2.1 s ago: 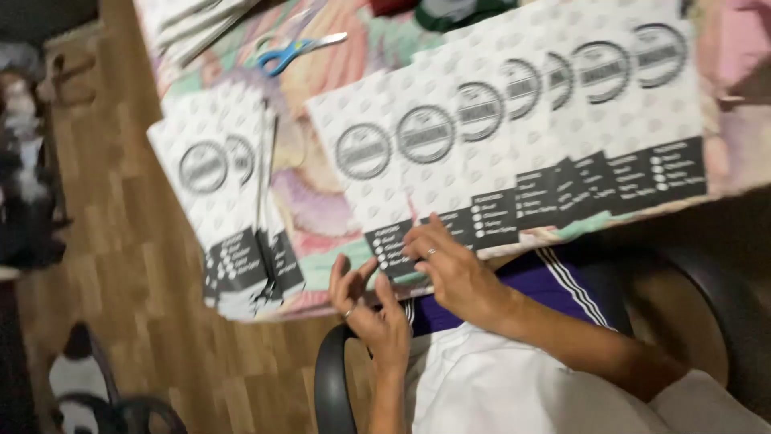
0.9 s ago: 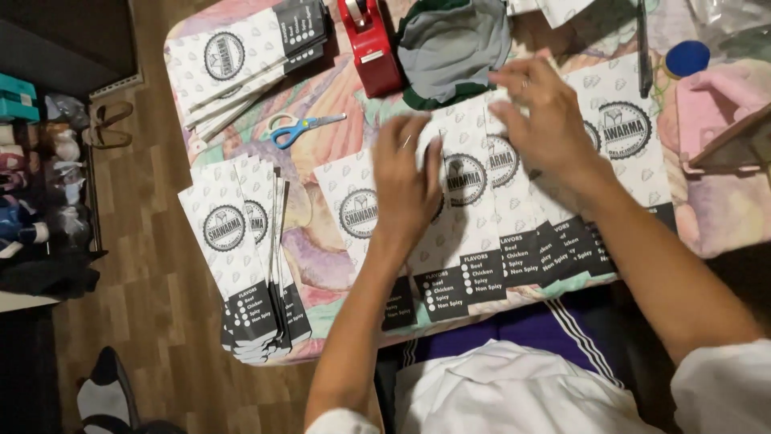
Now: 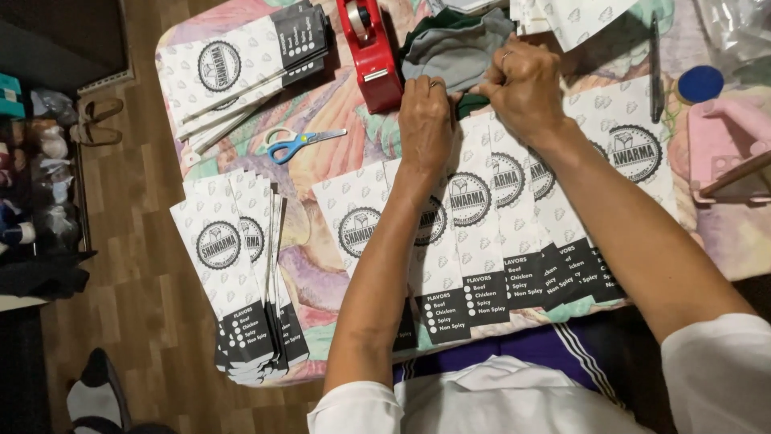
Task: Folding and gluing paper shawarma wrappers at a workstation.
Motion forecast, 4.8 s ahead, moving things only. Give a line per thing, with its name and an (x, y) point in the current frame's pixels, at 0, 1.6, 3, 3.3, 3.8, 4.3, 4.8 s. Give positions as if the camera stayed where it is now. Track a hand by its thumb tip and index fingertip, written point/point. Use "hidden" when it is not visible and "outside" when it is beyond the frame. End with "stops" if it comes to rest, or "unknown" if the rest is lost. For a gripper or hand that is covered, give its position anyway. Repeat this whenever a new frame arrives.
left hand: (458, 86)/(442, 90) (455, 92)/(444, 90) (368, 216)/(360, 239) (397, 283)/(336, 246) (466, 264)/(399, 232) (512, 263)/(440, 218) (481, 266)/(428, 228)
right hand: (478, 78)/(495, 92) (470, 87)/(478, 81) (565, 221)/(583, 164) (575, 275)/(618, 220) (538, 281)/(571, 235) (534, 247)/(579, 192) (492, 282)/(496, 223)

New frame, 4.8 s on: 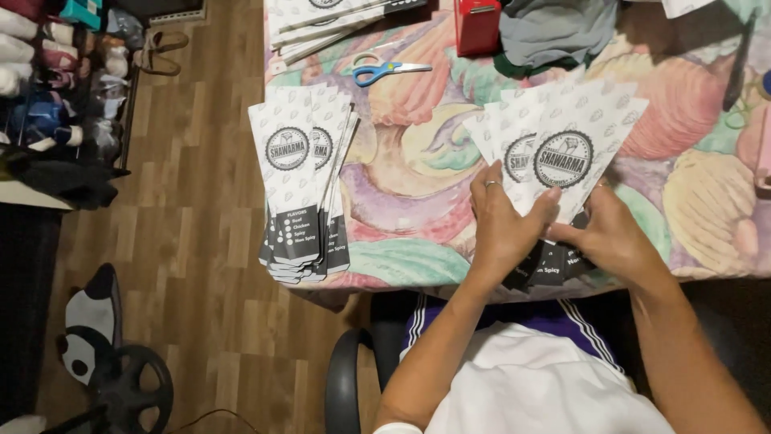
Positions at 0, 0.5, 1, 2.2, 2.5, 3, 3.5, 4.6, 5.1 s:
bundle of shawarma wrappers: (552, 175) (463, 182) (468, 185) (509, 206) (501, 199) (498, 220) (501, 209) (490, 223) (492, 221)
left hand: (551, 193)/(496, 164) (435, 180)/(464, 157) (437, 180)/(443, 154) (442, 218)/(402, 185) (448, 219)/(402, 183) (451, 214)/(415, 181) (458, 213)/(417, 180) stops
right hand: (548, 223)/(563, 170) (552, 200)/(543, 184) (581, 209)/(572, 198) (643, 206)/(651, 166) (673, 204)/(629, 157) (616, 215)/(624, 209) (620, 196)/(638, 184) (599, 217)/(624, 192) (617, 211)/(620, 203)

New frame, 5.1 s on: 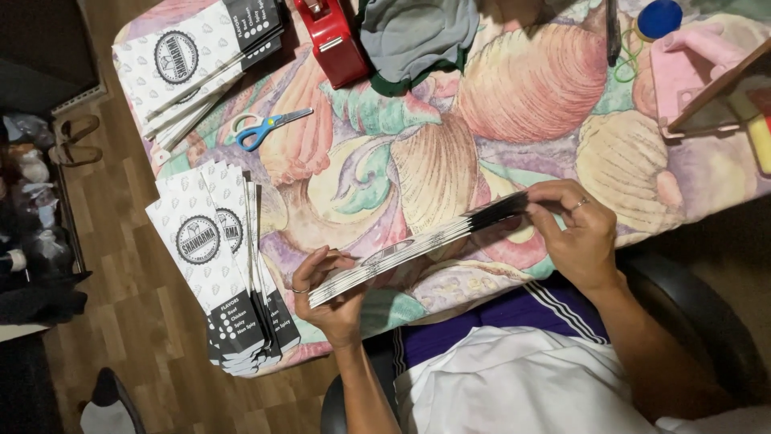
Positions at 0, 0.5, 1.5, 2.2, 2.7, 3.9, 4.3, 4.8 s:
bundle of shawarma wrappers: (419, 247) (418, 252) (419, 248) (414, 248) (412, 247) (468, 320) (466, 348) (462, 395)
left hand: (373, 266)/(325, 248) (374, 266)/(326, 249) (372, 263)/(326, 245) (369, 261)/(325, 243) (372, 260)/(326, 244) outside/(283, 362) outside outside
right hand: (531, 205)/(529, 197) (537, 201)/(531, 201) (535, 187)/(527, 187) (524, 189)/(517, 187) (523, 191)/(516, 189) (584, 298)/(608, 248) outside (507, 431)/(462, 379)

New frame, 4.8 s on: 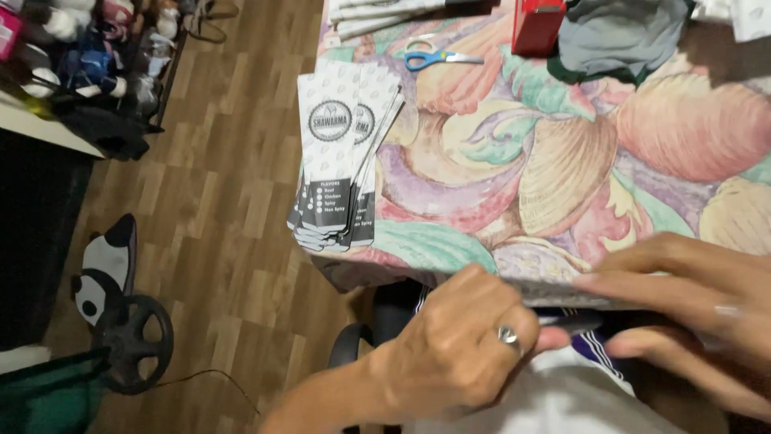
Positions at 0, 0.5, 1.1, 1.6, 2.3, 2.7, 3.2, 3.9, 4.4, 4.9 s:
bundle of shawarma wrappers: (554, 323) (532, 287) (565, 254) (503, 233) (521, 188) outside outside stops
paper shawarma wrapper: (330, 142) (330, 142) (330, 142) (330, 142) (330, 142) (330, 142) (334, 146) (466, 163) (592, 173) (653, 170)
paper shawarma wrapper: hidden hidden hidden hidden hidden hidden hidden hidden (540, 155) (557, 162)
left hand: (564, 341)/(512, 352) (492, 278)/(461, 296) (486, 232)/(489, 233) (514, 205)/(504, 209) (450, 208)/(426, 199) (294, 148)/(289, 157) (361, 197)/(324, 167) (448, 245)/(454, 197) (550, 255)/(568, 221) (637, 283)/(640, 269)
right hand: (627, 339)/(598, 286) (634, 275)/(607, 264) (643, 235)/(624, 230) (630, 220)/(596, 198) (619, 167)/(612, 129) outside outside (580, 210)/(581, 184) (581, 270)/(590, 243) (644, 284)/(654, 265)

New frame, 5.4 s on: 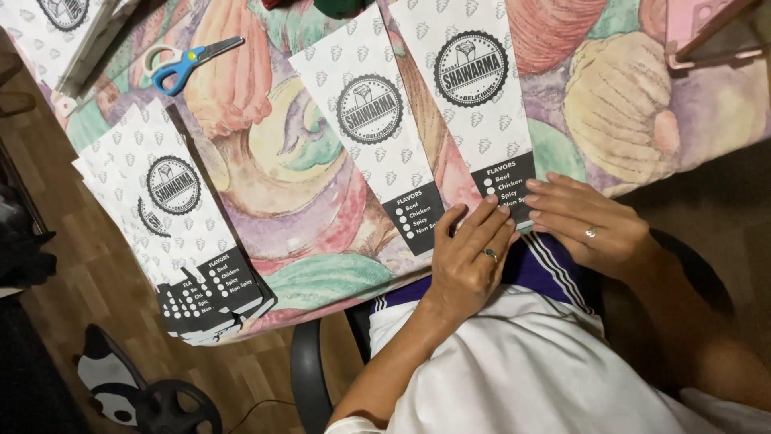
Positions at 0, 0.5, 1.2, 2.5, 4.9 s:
paper shawarma wrapper: (478, 99) (478, 101) (510, 92) (616, 61) (616, 61)
paper shawarma wrapper: (378, 133) (378, 133) (379, 134) (532, 80) (539, 79)
paper shawarma wrapper: (187, 207) (187, 207) (187, 207) (187, 207) (292, 166)
left hand: (516, 230)/(513, 227) (514, 216)/(513, 217) (442, 233)/(437, 192) (570, 219)/(568, 210) (314, 215)/(264, 197)
right hand: (536, 224)/(532, 223) (531, 212)/(531, 212) (539, 215)/(536, 191) (589, 215)/(587, 202) unknown

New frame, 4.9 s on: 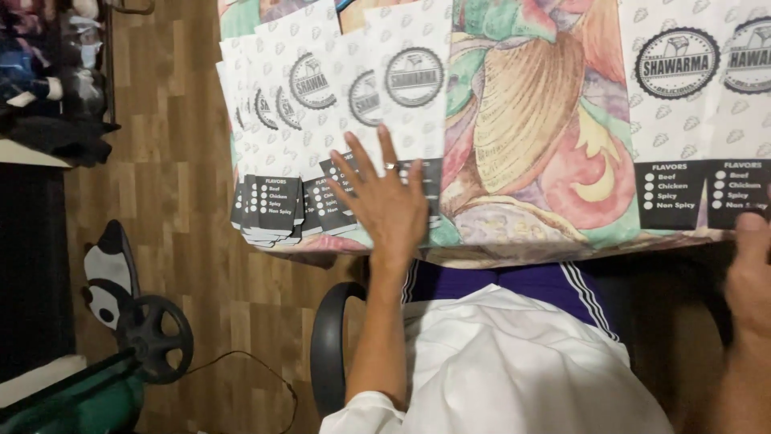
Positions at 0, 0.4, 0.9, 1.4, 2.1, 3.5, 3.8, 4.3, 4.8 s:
paper shawarma wrapper: (413, 106) (509, 101) (552, 102) (550, 103) (581, 104) (585, 107) (583, 102) (624, 96) (623, 103)
paper shawarma wrapper: (360, 118) (432, 120) stops
left hand: (413, 158)/(376, 125) (497, 176)/(480, 132) (557, 231)/(572, 211) (582, 231)/(585, 224) (569, 234)/(570, 229) (551, 226)/(566, 220) (544, 230)/(587, 195) (575, 225)/(620, 192) (519, 219)/(540, 179)

